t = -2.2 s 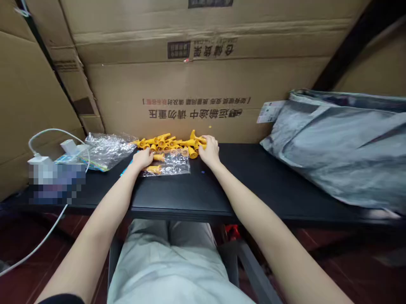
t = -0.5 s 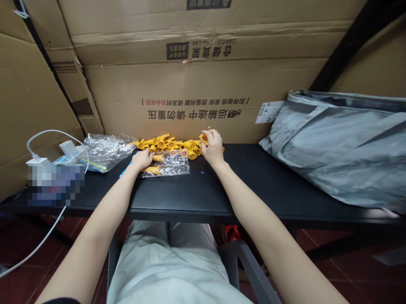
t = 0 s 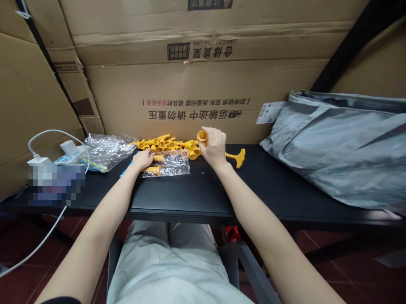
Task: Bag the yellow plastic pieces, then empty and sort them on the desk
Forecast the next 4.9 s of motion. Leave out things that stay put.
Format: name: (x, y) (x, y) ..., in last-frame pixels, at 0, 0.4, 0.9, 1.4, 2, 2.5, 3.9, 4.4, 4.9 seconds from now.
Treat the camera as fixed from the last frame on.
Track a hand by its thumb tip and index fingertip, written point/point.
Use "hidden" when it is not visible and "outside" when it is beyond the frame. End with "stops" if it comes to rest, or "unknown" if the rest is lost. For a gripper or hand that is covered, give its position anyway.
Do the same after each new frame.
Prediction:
yellow plastic piece: (203, 137) (189, 157) (192, 164) (181, 163) (176, 162) (173, 163) (165, 162) stops
left hand: (153, 154)/(151, 155) (153, 154)/(151, 155) (150, 155)/(149, 157) (152, 155)/(152, 159) (154, 159)/(151, 163) (146, 155)/(144, 155) (149, 152)/(150, 154) (150, 152)/(150, 153) (146, 160)/(142, 161)
right hand: (202, 140)/(199, 128) (188, 162)/(182, 155) (203, 168)/(201, 166) (189, 166)/(189, 167) (184, 166)/(184, 166) (179, 166)/(180, 166) (164, 180)/(162, 175) (158, 183)/(159, 180) (166, 170)/(168, 165)

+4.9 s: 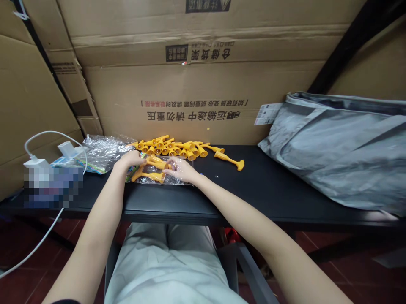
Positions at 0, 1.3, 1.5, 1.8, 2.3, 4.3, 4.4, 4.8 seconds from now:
yellow plastic piece: (229, 160) (229, 160) (221, 156) (223, 157) (210, 153) (163, 169) stops
right hand: (164, 172)/(166, 166) (181, 163)/(183, 164) (214, 155)/(219, 154) (225, 162)/(230, 158) (216, 158)/(215, 156) (168, 165)/(169, 166) (170, 165)/(171, 167) (173, 168)/(178, 176)

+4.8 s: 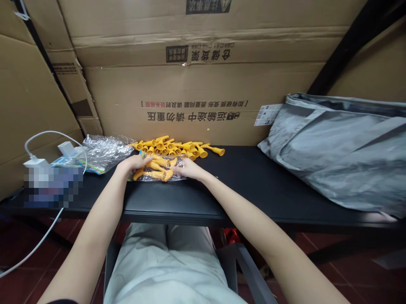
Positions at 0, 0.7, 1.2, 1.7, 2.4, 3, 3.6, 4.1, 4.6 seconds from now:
yellow plastic piece: (215, 150) (208, 147) (212, 149) (217, 150) (208, 165) (172, 165) (168, 167) (165, 167) hidden
left hand: (154, 159)/(144, 167) (154, 158)/(144, 166) (153, 158)/(143, 167) (153, 158)/(143, 169) (152, 158)/(143, 166) (152, 158)/(142, 168) (158, 160)/(144, 167) (156, 152)/(145, 164) (159, 159)/(151, 160)
right hand: (172, 168)/(177, 176) (209, 149)/(209, 142) (215, 154)/(215, 147) (213, 156)/(218, 152) (215, 167)/(209, 166) (176, 171)/(175, 171) (168, 170)/(169, 171) (169, 170)/(169, 171) (164, 169)/(166, 174)

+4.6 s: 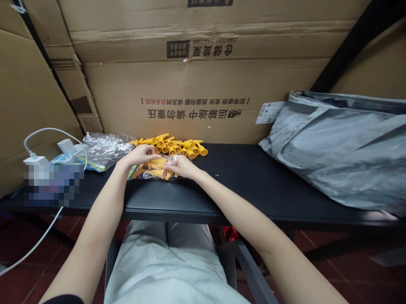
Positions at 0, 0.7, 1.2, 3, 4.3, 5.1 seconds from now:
clear plastic bag with colorful header: (157, 168) (158, 171) (159, 169) (170, 179) (169, 177) (174, 174)
left hand: (160, 157)/(151, 158) (161, 161)/(156, 161) (167, 162)/(162, 164) (166, 153)/(164, 153) (154, 157)/(158, 161) (160, 147)/(167, 149)
right hand: (164, 167)/(166, 172) (171, 166)/(174, 163) (169, 165)/(170, 163) unknown

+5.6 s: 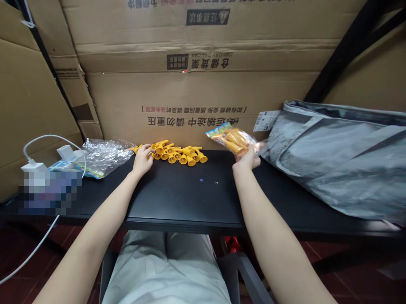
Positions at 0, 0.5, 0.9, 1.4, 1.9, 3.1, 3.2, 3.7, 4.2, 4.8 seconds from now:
clear plastic bag with colorful header: (235, 140) (240, 156) (239, 156) (237, 155) (241, 157) stops
clear plastic bag with colorful header: hidden hidden hidden hidden (107, 157) (104, 159) (104, 158) (103, 157) (147, 149) (148, 158)
left hand: (150, 154)/(155, 154) (151, 156)/(156, 155) (151, 156)/(156, 155) (153, 156)/(159, 156) (153, 156)/(158, 156) (126, 163)/(124, 154) (126, 163)/(124, 155) (122, 159)/(123, 152) (153, 153)/(159, 150) (146, 167)/(155, 162)
right hand: (249, 146)/(250, 147) (233, 156)/(254, 157) (227, 155)/(237, 154) (226, 154)/(238, 153) (228, 152)/(243, 149) (214, 146)/(213, 147) (214, 145)/(212, 147) (214, 145)/(212, 148) (213, 147)/(210, 148) (201, 157)/(201, 155)

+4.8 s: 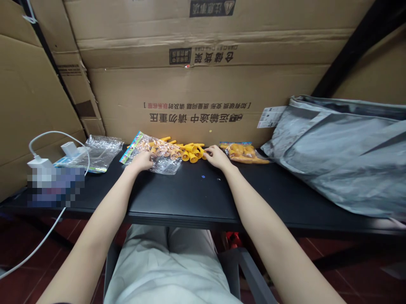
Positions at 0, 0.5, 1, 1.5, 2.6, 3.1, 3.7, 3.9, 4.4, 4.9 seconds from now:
clear plastic bag with colorful header: (151, 155) (149, 154) (147, 154) (143, 156) (138, 157) (146, 161) (151, 162) (154, 162) (171, 158) (179, 159)
yellow plastic piece: (202, 151) (204, 152) (211, 140) (181, 154) (180, 168) (177, 166) (167, 169) (166, 168) (170, 162) (169, 162)
left hand: (149, 163)/(157, 158) (152, 165)/(153, 163) (152, 164)/(151, 164) (151, 163)/(148, 161) (163, 166)/(159, 169) (172, 164)/(169, 169) (131, 157)/(131, 156) (135, 155)/(138, 156) (150, 155)/(155, 150) (158, 158)/(160, 153)
right hand: (204, 154)/(203, 151) (203, 155)/(205, 153) (213, 146)/(215, 143) (189, 156)/(186, 149) (186, 173)/(185, 170) (174, 171)/(173, 167) (173, 172)/(172, 169) (173, 171)/(171, 167) (176, 166)/(176, 164) (175, 167)/(175, 162)

